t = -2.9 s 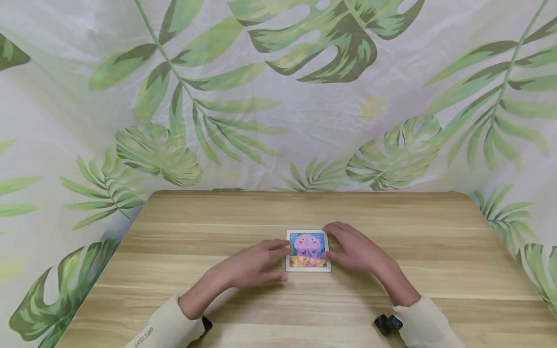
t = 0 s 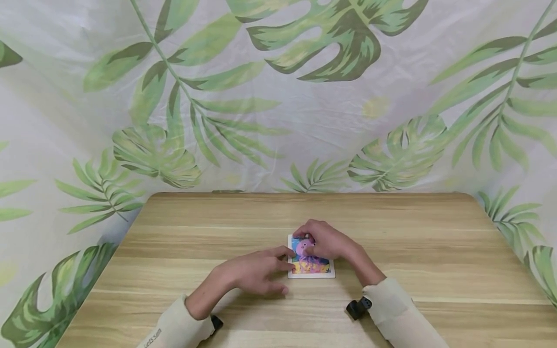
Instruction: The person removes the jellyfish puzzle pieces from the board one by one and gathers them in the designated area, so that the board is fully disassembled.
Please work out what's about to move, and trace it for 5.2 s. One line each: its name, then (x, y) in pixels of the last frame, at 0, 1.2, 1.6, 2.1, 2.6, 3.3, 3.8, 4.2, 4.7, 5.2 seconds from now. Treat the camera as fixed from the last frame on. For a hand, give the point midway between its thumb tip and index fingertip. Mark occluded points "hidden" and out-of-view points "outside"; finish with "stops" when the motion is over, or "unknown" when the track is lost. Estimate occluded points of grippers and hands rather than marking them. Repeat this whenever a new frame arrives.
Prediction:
blue and pink corner puzzle piece: (298, 244) (297, 242) (296, 242) (297, 241) (311, 241) (337, 239) (349, 237) stops
right hand: (289, 242) (290, 241) (288, 241) (290, 238) (303, 237) (329, 234) (338, 233) stops

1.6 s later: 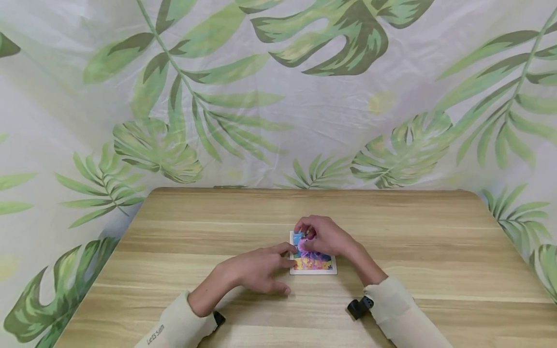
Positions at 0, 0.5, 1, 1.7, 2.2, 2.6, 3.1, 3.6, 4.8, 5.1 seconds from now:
blue and pink corner puzzle piece: (298, 239) (299, 238) (313, 238) (339, 236) (351, 235) (349, 233) (347, 234) (347, 235) hidden hidden
right hand: (290, 237) (292, 235) (305, 233) (331, 231) (340, 230) (339, 230) (338, 231) (338, 231) (307, 237) (303, 239)

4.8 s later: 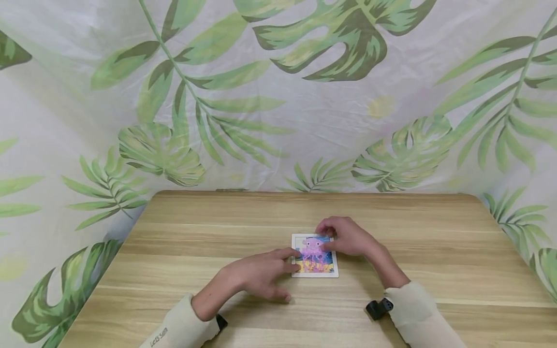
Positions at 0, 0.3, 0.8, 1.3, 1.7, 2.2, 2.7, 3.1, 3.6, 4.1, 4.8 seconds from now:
pink jellyfish face puzzle piece: (312, 243) (312, 243) (312, 244) (312, 244) (312, 243) (312, 243) (312, 243) (312, 243) (311, 243) (311, 243) (334, 239)
right hand: (309, 239) (305, 242) (303, 243) (303, 242) (303, 240) (300, 244) (301, 244) (301, 245) (303, 236) (304, 236) (325, 233)

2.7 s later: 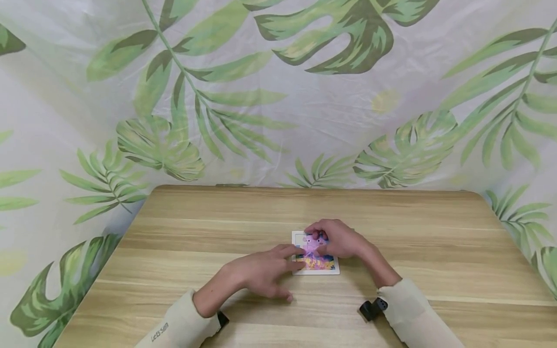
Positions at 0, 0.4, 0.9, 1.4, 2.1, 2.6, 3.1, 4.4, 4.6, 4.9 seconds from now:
pink jellyfish face puzzle piece: (312, 240) (313, 240) (311, 239) (312, 239) (335, 236) (350, 234) (364, 236) stops
right hand: (301, 241) (302, 242) (303, 233) (305, 233) (326, 230) (340, 229) (353, 231) stops

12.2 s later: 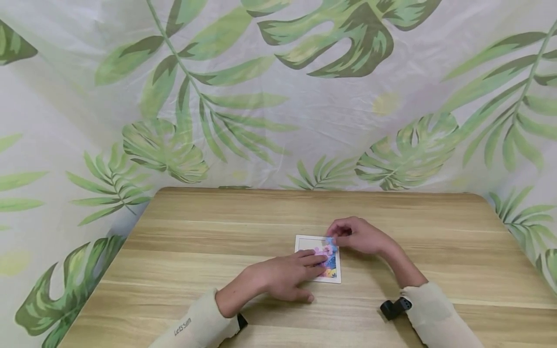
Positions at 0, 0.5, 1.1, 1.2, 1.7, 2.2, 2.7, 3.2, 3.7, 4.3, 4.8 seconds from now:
blue corner puzzle piece with pink tab: (330, 244) (355, 245) (380, 245) (382, 246) stops
right hand: (320, 239) (342, 238) (367, 237) (369, 238) (370, 236) (370, 237) (371, 236) (362, 234) (332, 242) (312, 248) (299, 253)

